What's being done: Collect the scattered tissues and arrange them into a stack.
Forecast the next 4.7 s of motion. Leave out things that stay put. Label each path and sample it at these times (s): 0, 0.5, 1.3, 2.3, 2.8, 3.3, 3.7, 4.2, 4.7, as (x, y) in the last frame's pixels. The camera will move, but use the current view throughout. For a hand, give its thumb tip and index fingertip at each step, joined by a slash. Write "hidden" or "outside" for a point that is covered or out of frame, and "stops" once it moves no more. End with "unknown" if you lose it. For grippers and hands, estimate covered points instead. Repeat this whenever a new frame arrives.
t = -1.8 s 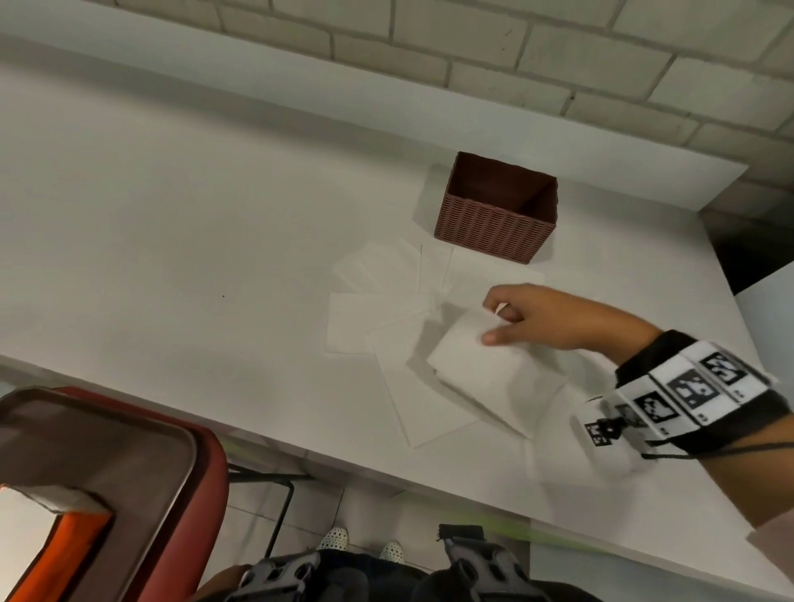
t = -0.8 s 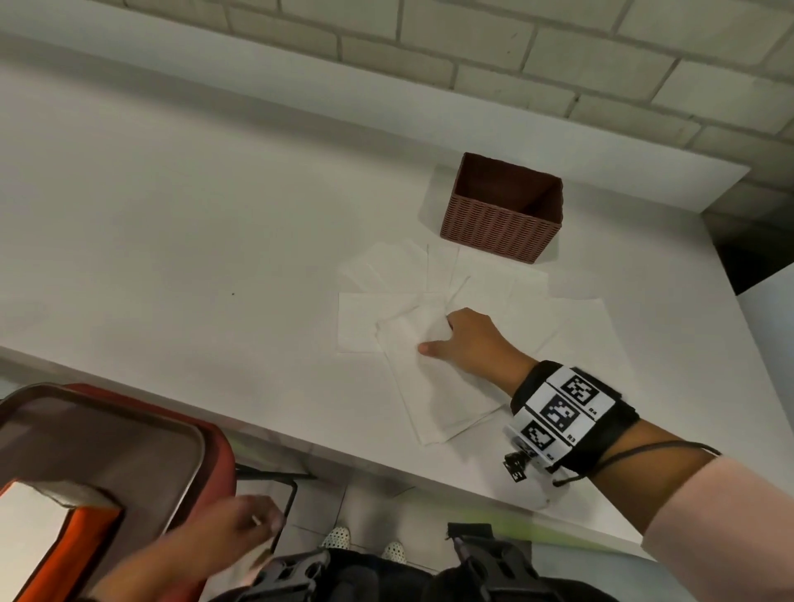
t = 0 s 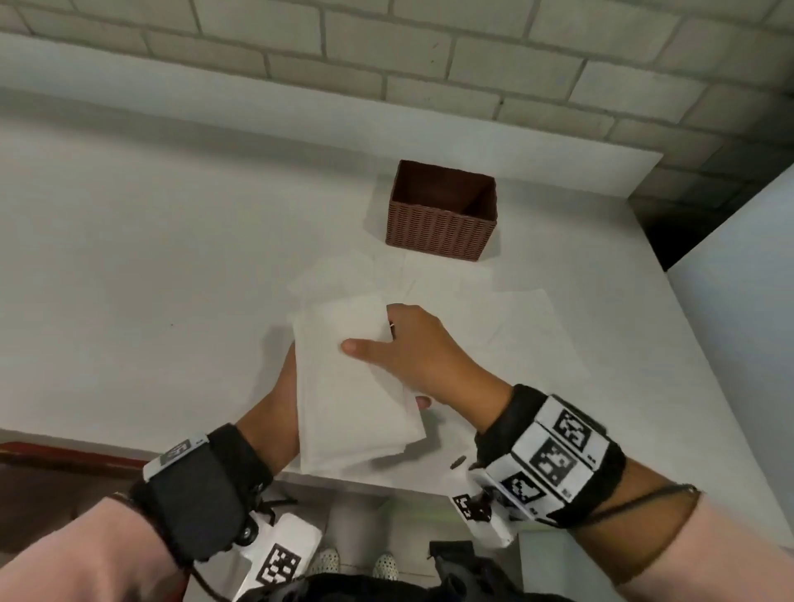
stack of white tissues: (354, 382) (325, 402) (353, 410) (357, 403) (363, 395) (369, 379) (364, 379) (365, 389) (354, 379)
small bunch of white tissues: hidden (514, 403) (522, 407) (511, 365) (555, 351) (555, 341) (552, 340) (577, 318) (489, 329)
left hand: (337, 333)/(381, 331) (365, 349)/(404, 345) (325, 321)/(407, 347) (363, 314)/(411, 342) (352, 327)/(392, 340) (360, 300)/(396, 325) (357, 311)/(387, 327) stops
right hand: (337, 338)/(361, 340) (516, 374)/(545, 371) (527, 369)/(555, 373) (522, 341)/(546, 325) (564, 327)/(565, 322) (529, 312)/(535, 310) (525, 317)/(522, 295) (557, 288)/(559, 287) (483, 294)/(487, 296)

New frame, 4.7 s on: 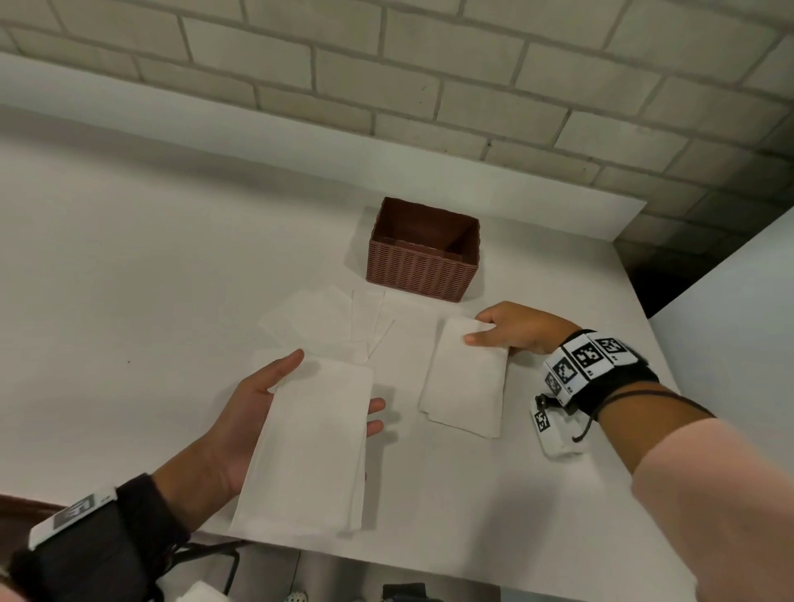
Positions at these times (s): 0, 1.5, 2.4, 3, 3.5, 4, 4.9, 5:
stack of white tissues: (308, 447) (288, 466) (210, 449) (157, 480) (157, 495) (163, 487) (197, 466) (194, 466)
small bunch of white tissues: hidden hidden (398, 373) (316, 369) (308, 378) (314, 383) (410, 328) (418, 315)
left hand: (310, 376)/(358, 386) (268, 353)/(339, 380) (204, 390)/(237, 393) (131, 460)/(187, 421) (137, 463)/(185, 436) (141, 460)/(197, 427) (175, 438)/(227, 405) (173, 439)/(225, 409)
right hand: (461, 340)/(466, 341) (291, 419)/(304, 389) (418, 353)/(434, 353) (288, 352)/(308, 334) (264, 374)/(272, 344) (279, 389)/(298, 359) (392, 314)/(394, 312) (402, 306)/(403, 304)

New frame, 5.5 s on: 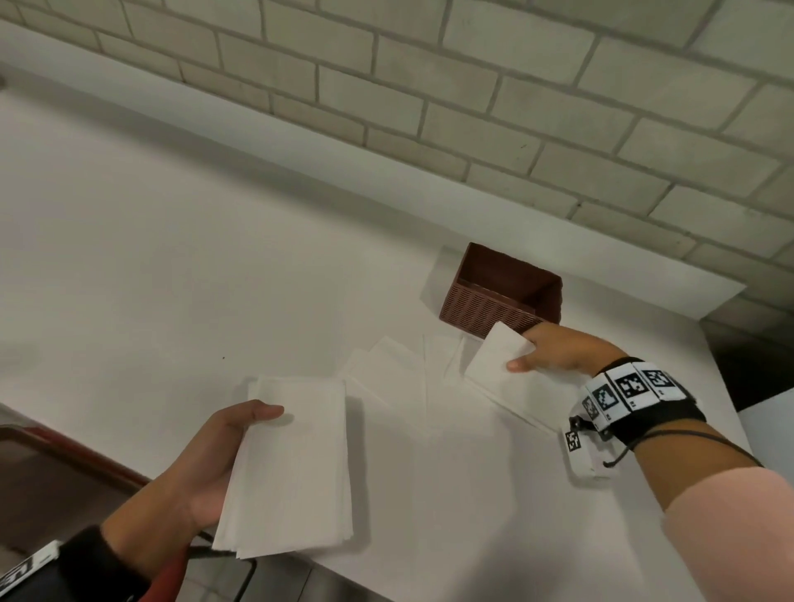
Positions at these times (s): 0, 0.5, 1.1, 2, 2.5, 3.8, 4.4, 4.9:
stack of white tissues: (288, 467) (304, 465) (308, 475) (314, 466) (311, 461) (325, 467) (295, 479) (305, 476)
small bunch of white tissues: (519, 379) (490, 383) (524, 373) (460, 390) (485, 379) hidden hidden hidden
small bunch of white tissues: (385, 375) (385, 375) (385, 375) (385, 375) (385, 375) (399, 400) (430, 392) (411, 388)
left hand: (285, 433)/(317, 418) (304, 429)/(330, 419) (308, 443)/(334, 427) (308, 418)/(332, 414) (304, 421)/(329, 417) (322, 459)/(342, 423) (285, 476)/(308, 431) (300, 464)/(315, 439)
right hand: (503, 369)/(499, 364) (474, 378)/(486, 344) (501, 364)/(506, 358) (444, 370)/(495, 361) (475, 362)/(482, 360) (371, 369)/(393, 376) (440, 369)/(441, 369) (417, 369)/(415, 371)

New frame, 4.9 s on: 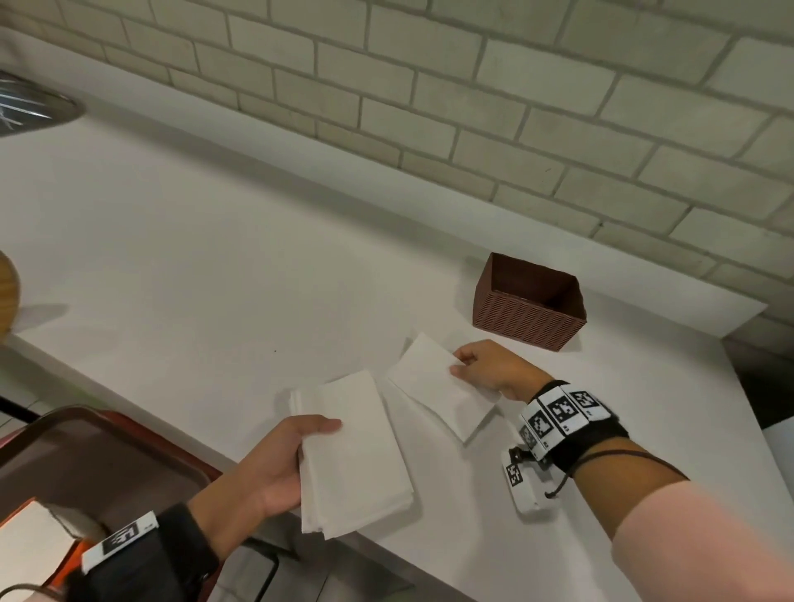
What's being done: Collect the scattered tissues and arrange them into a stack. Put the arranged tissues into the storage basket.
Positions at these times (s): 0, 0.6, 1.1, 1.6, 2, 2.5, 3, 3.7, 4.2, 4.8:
stack of white tissues: (354, 453) (363, 441) (416, 401) (467, 399) (495, 373) (505, 432) (504, 433) (497, 432) (516, 376) (553, 277)
small bunch of white tissues: (443, 386) (439, 392) (465, 346) hidden hidden hidden hidden hidden hidden hidden
left hand: (350, 441)/(362, 422) (356, 420)/(372, 405) (421, 362)/(436, 360) (479, 367)/(486, 368) (493, 350)/(502, 351) (481, 441)/(489, 400) (480, 447)/(479, 394) (493, 429)/(491, 400) (511, 358)/(497, 351) (530, 274)/(534, 262)
right hand: (449, 368)/(446, 371) (435, 384)/(455, 360) (463, 337)/(463, 328) (467, 382)/(494, 357) (504, 387)/(505, 388) (524, 467)/(533, 430) (528, 474)/(531, 428) (518, 448)/(522, 418) (541, 379)/(537, 381) (580, 275)/(581, 274)

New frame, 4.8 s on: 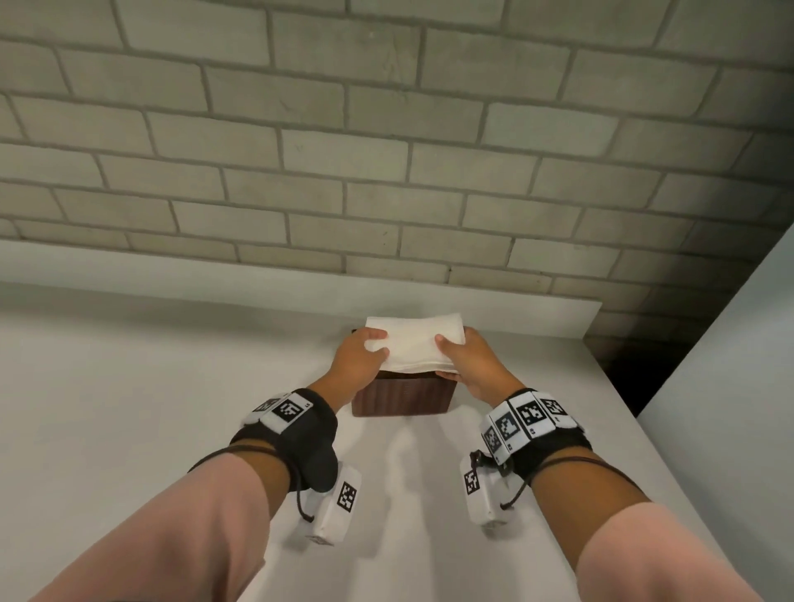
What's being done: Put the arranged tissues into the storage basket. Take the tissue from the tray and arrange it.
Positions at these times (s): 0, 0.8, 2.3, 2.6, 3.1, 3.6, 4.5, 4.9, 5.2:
stack of white tissues: (413, 343) (402, 381) (400, 394) (363, 424) stops
left hand: (386, 350)/(389, 334) (372, 383)/(376, 371) (383, 379)/(387, 379) (336, 434)/(344, 428) outside outside outside unknown
right hand: (434, 336)/(437, 331) (434, 381)/(430, 345) (407, 395)/(408, 371) (340, 440)/(345, 412) outside outside outside outside outside

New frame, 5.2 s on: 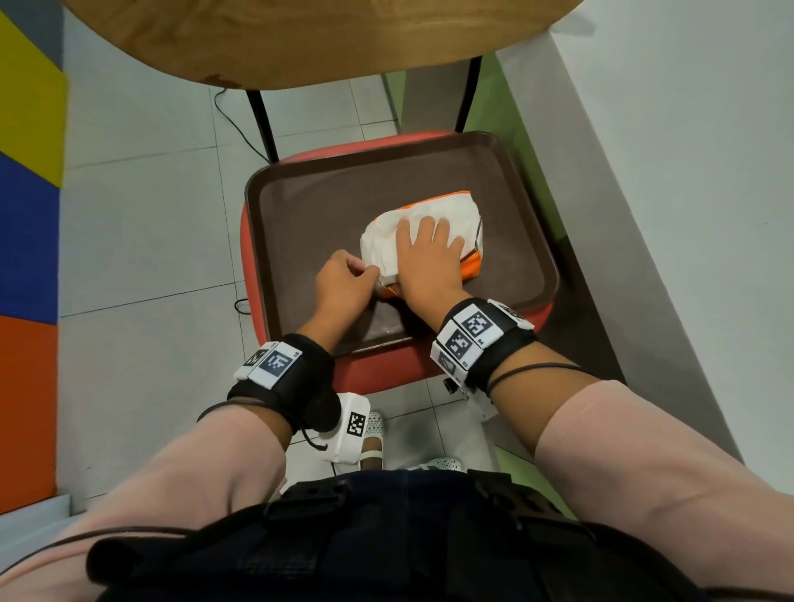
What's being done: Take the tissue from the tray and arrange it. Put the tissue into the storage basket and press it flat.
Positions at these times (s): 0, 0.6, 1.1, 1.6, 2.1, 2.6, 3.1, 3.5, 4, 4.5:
thick stack of white tissues: (422, 231) (420, 232) (421, 231) (423, 230) (414, 226) (462, 206) (601, 247) outside outside outside
left hand: (371, 269)/(367, 270) (368, 276)/(374, 268) (374, 278)/(377, 272) (384, 273)/(380, 265) (380, 267)/(383, 269) (470, 191)/(474, 184) (640, 202)/(641, 203) outside outside outside
right hand: (407, 257)/(409, 215) (405, 253)/(406, 214) (399, 264)/(404, 229) (417, 270)/(410, 237) (401, 265)/(418, 225) (437, 262)/(449, 201) (676, 265)/(701, 212) outside outside outside

